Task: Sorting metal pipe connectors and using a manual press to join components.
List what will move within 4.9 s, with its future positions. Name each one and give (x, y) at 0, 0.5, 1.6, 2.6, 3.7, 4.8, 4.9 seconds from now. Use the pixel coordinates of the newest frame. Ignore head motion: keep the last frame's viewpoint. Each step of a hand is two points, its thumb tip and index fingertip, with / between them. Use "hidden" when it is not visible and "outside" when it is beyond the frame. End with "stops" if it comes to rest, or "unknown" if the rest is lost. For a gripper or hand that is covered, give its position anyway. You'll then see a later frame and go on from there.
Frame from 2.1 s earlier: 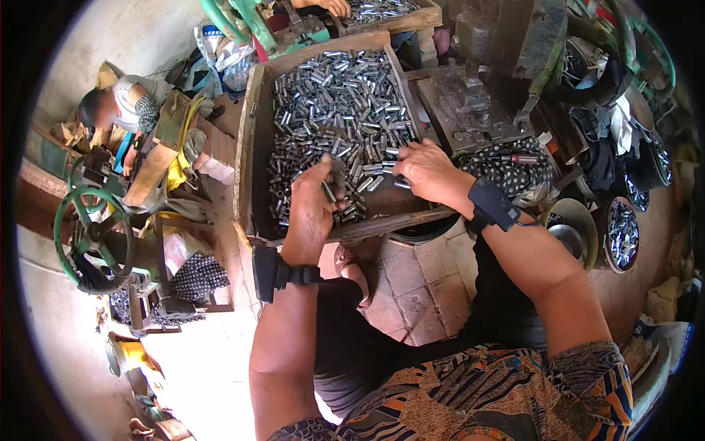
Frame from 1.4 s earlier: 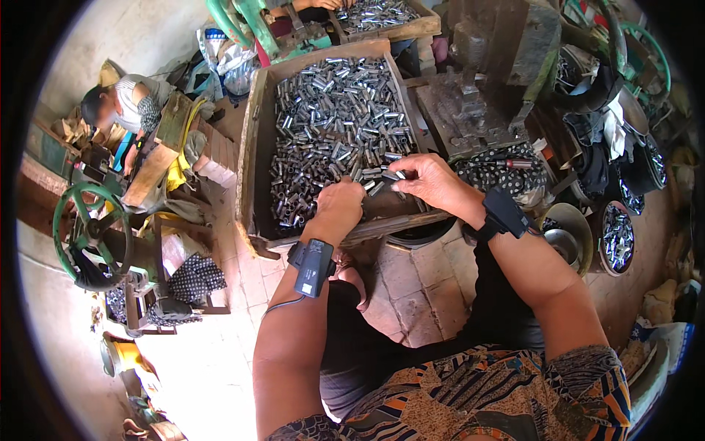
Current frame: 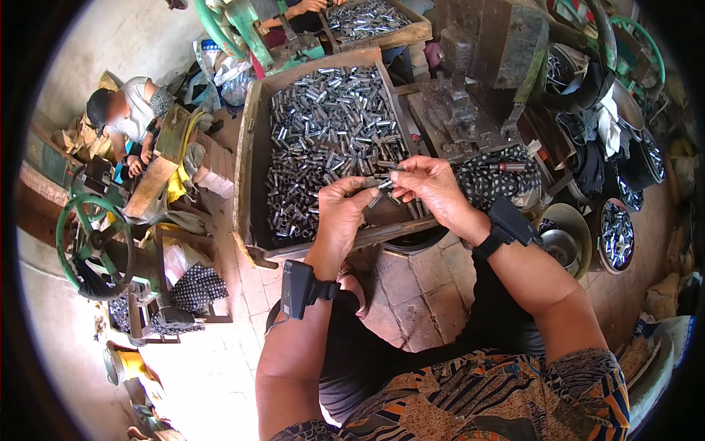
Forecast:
green press handwheel with black wrapped rim: (571, 50) (571, 50) (571, 50) (583, 42) (591, 52) (600, 52) (601, 53)
dark metal connector tube: (372, 187) (376, 190) (379, 168) (422, 110) (413, 132) (435, 107) (435, 107)
shiny metal connector sleeve: (386, 184) (388, 188) (393, 166) (435, 109) (412, 140) (424, 105) (424, 105)
left hand: (377, 191)/(375, 184) (382, 193)/(379, 187) (385, 171)/(386, 169) (428, 111)/(424, 106) (417, 122)/(418, 128) (427, 104)/(424, 100) (427, 104)/(425, 100)
right hand: (395, 174)/(396, 173) (400, 178)/(399, 177) (564, 117)/(576, 96) (586, 48)/(585, 54) (568, 87)/(571, 86) (576, 78)/(575, 79) (577, 78)/(576, 79)

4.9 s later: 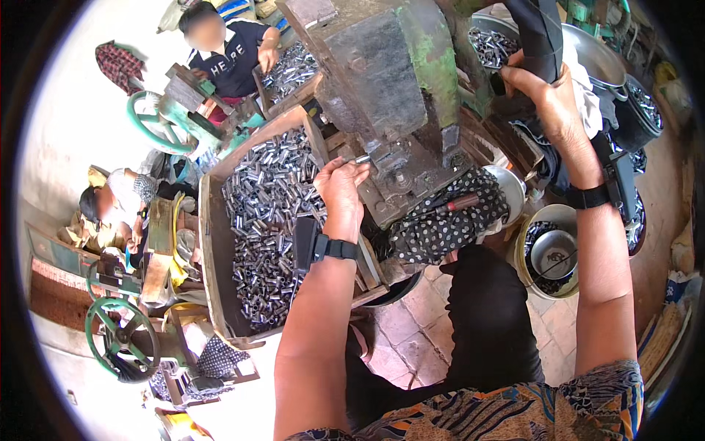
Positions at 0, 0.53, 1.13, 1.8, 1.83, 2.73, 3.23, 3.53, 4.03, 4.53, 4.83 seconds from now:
green press handwheel with black wrapped rim: (504, 28) (503, 20) (496, 26) (370, 77) stops
dark metal connector tube: (361, 160) (366, 158) (347, 192) (279, 262) (280, 263) hidden hidden hidden hidden hidden hidden
shiny metal connector sleeve: (349, 163) (357, 163) (340, 199) (274, 266) (275, 268) hidden hidden hidden hidden hidden hidden
shiny metal connector sleeve: hidden hidden hidden hidden hidden hidden (322, 256) (325, 251) (326, 253) (319, 262) (311, 265)
left hand: (352, 161)/(349, 157) (365, 160)/(361, 153) (355, 196)/(355, 191) (284, 264)/(282, 259) (286, 264)/(282, 259) (315, 283)/(308, 268) (308, 275)/(304, 268) (301, 269)/(300, 268) (300, 269)/(300, 261) (300, 265)/(300, 259) (294, 267)/(293, 262)
right hand: (509, 68)/(509, 68) (506, 67)/(510, 67) (497, 106)/(504, 92) (322, 255)/(312, 249) (318, 256)/(308, 251) (329, 264)/(321, 260) (330, 264)/(325, 254) (328, 254)/(327, 244) (333, 254)/(334, 248) (323, 259)/(324, 254) (316, 263)/(318, 258)

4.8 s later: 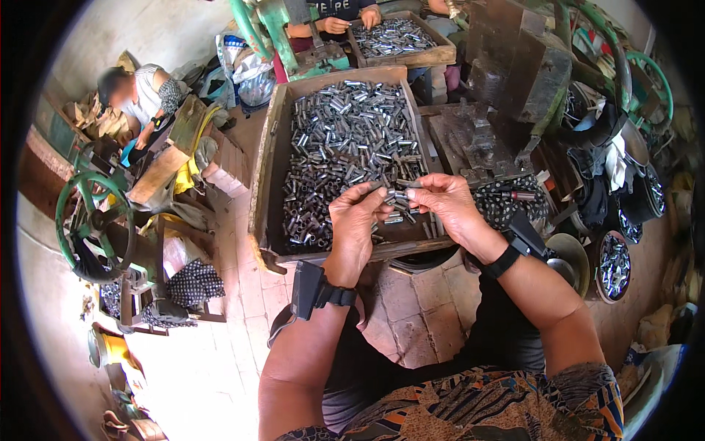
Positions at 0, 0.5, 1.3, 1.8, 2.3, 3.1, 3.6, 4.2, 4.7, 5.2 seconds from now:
dark metal connector tube: (376, 187) (386, 191) (383, 200) (390, 201) (399, 202) (385, 201) (378, 200) (380, 198) (383, 198) (393, 199)
left hand: (383, 190)/(381, 187) (394, 202)/(392, 188) (382, 204)/(385, 197) (395, 207)/(396, 202) (402, 205)/(404, 205) (371, 204)/(374, 195) (383, 209)/(380, 199) (386, 199)/(383, 198) (385, 200)/(384, 196) (395, 204)/(393, 197)
right hand: (411, 193)/(411, 190) (410, 194)/(409, 187) (412, 200)/(411, 192) (416, 197)/(414, 192) (416, 196)/(411, 194) (409, 210)/(407, 208) (401, 206)/(398, 196) (405, 209)/(399, 199) (410, 207)/(406, 194) (415, 204)/(412, 194)

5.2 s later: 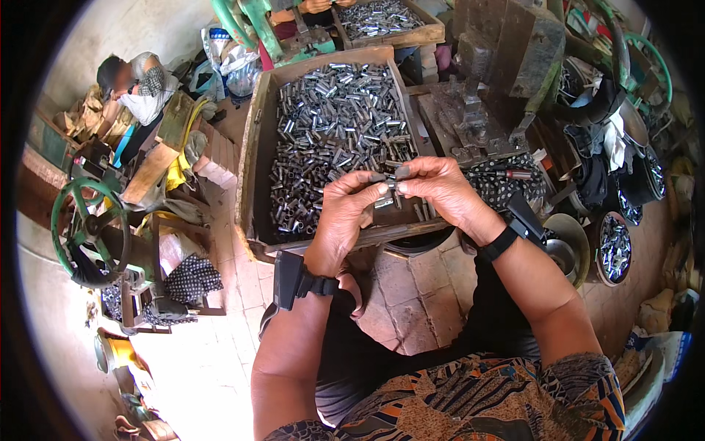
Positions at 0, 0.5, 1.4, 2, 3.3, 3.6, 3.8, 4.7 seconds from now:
green press handwheel with black wrapped rim: (584, 61) (584, 61) (584, 61) (589, 53) (605, 62) (600, 59) (600, 65) (601, 67)
dark metal connector tube: (380, 181) (372, 181) (364, 175) (403, 157) (442, 109) (435, 119) (427, 133) (445, 106)
shiny metal connector sleeve: (392, 183) (385, 179) (375, 176) (416, 162) (452, 108) (446, 115) (427, 141) (437, 109)
left hand: (382, 186)/(380, 179) (374, 181)/(371, 176) (373, 174)/(369, 172) (412, 160)/(412, 156) (446, 110)/(444, 107) (440, 116)/(437, 118) (434, 129)/(431, 129) (446, 112)/(439, 104)
right hand: (404, 185)/(400, 175) (400, 178)/(393, 179) (464, 147)/(468, 123) (582, 106)/(589, 97) (582, 102)/(585, 100) (584, 91)/(587, 89) (572, 104)/(578, 103) (602, 61)/(599, 65)

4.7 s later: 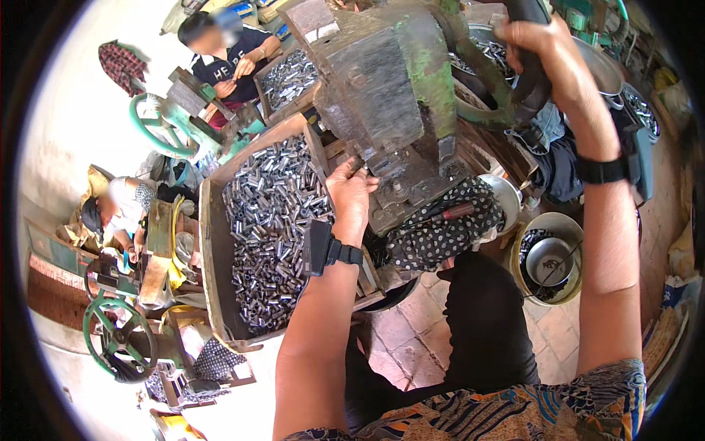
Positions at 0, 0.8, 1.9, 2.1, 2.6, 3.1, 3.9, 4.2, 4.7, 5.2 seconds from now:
green press handwheel with black wrapped rim: (490, 44) (481, 59) (447, 73) stops
dark metal connector tube: (362, 161) (328, 214) hidden hidden hidden hidden hidden hidden hidden hidden
shiny metal connector sleeve: (356, 168) (320, 219) hidden hidden hidden hidden hidden hidden hidden hidden
dark metal connector tube: hidden hidden hidden hidden (305, 275) (299, 276) (310, 283) (302, 290) (304, 285) (305, 298)
shiny metal connector sleeve: hidden hidden (334, 264) (331, 265) (323, 275) (315, 272) (324, 274) (314, 282) (314, 279) (318, 293)
left hand: (364, 169)/(357, 160) (335, 216)/(334, 212) (317, 292)/(316, 286) (314, 285)/(313, 276) (309, 278)/(310, 273) (304, 278)/(301, 277) (315, 284)/(313, 286) (307, 289)/(308, 290) (308, 286)/(308, 286) (312, 302)/(308, 292)
right hand: (501, 27)/(505, 33) (497, 111)/(501, 106) (351, 266)/(345, 263) (343, 266)/(339, 262) (328, 275)/(324, 267) (325, 264)/(324, 256) (331, 264)/(329, 256) (321, 274)/(322, 264) (323, 269)/(323, 262) (323, 283)/(320, 277)

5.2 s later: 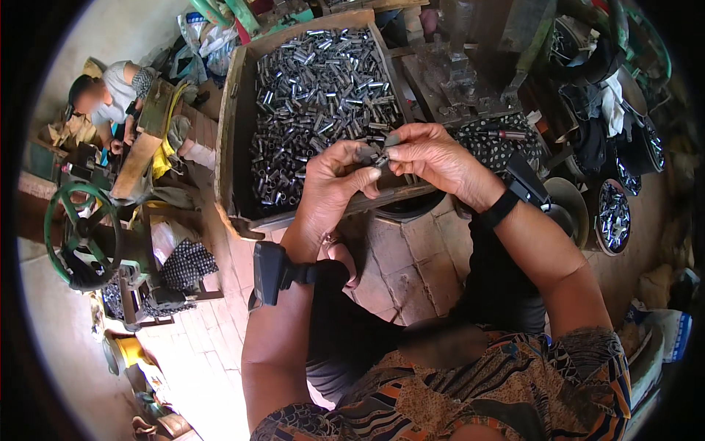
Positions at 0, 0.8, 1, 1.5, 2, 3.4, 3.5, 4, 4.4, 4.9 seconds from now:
green press handwheel with black wrapped rim: (582, 31) (582, 31) (582, 31) (582, 31) (582, 31) (582, 31) (582, 31) (582, 31) (580, 1) (586, 11)
dark metal connector tube: (369, 161) (321, 148) hidden hidden hidden hidden hidden hidden hidden hidden
shiny metal connector sleeve: (382, 160) (393, 158) (390, 157) (388, 147) (387, 146) (381, 152) (379, 148) (390, 134) (411, 120) (431, 73)
dark metal connector tube: hidden hidden hidden hidden (351, 157) (368, 150) (367, 147) (375, 135) (396, 120) (418, 75)
left hand: (377, 166)/(375, 154) (318, 141)/(328, 151) (334, 161)/(325, 162) (344, 176)/(342, 169) (355, 163)/(352, 158) (374, 154)/(372, 149) (370, 153)/(368, 149) (380, 129)/(378, 129) (402, 118)/(404, 115) (423, 75)/(422, 73)
right hand: (395, 149)/(390, 143) (402, 159)/(398, 151) (401, 160)/(396, 152) (390, 156)/(390, 143) (391, 159)/(382, 139) (388, 146)/(385, 143) (388, 144)/(385, 138) (546, 90)/(553, 72) (579, 57)/(586, 53) (589, 42)/(587, 41)

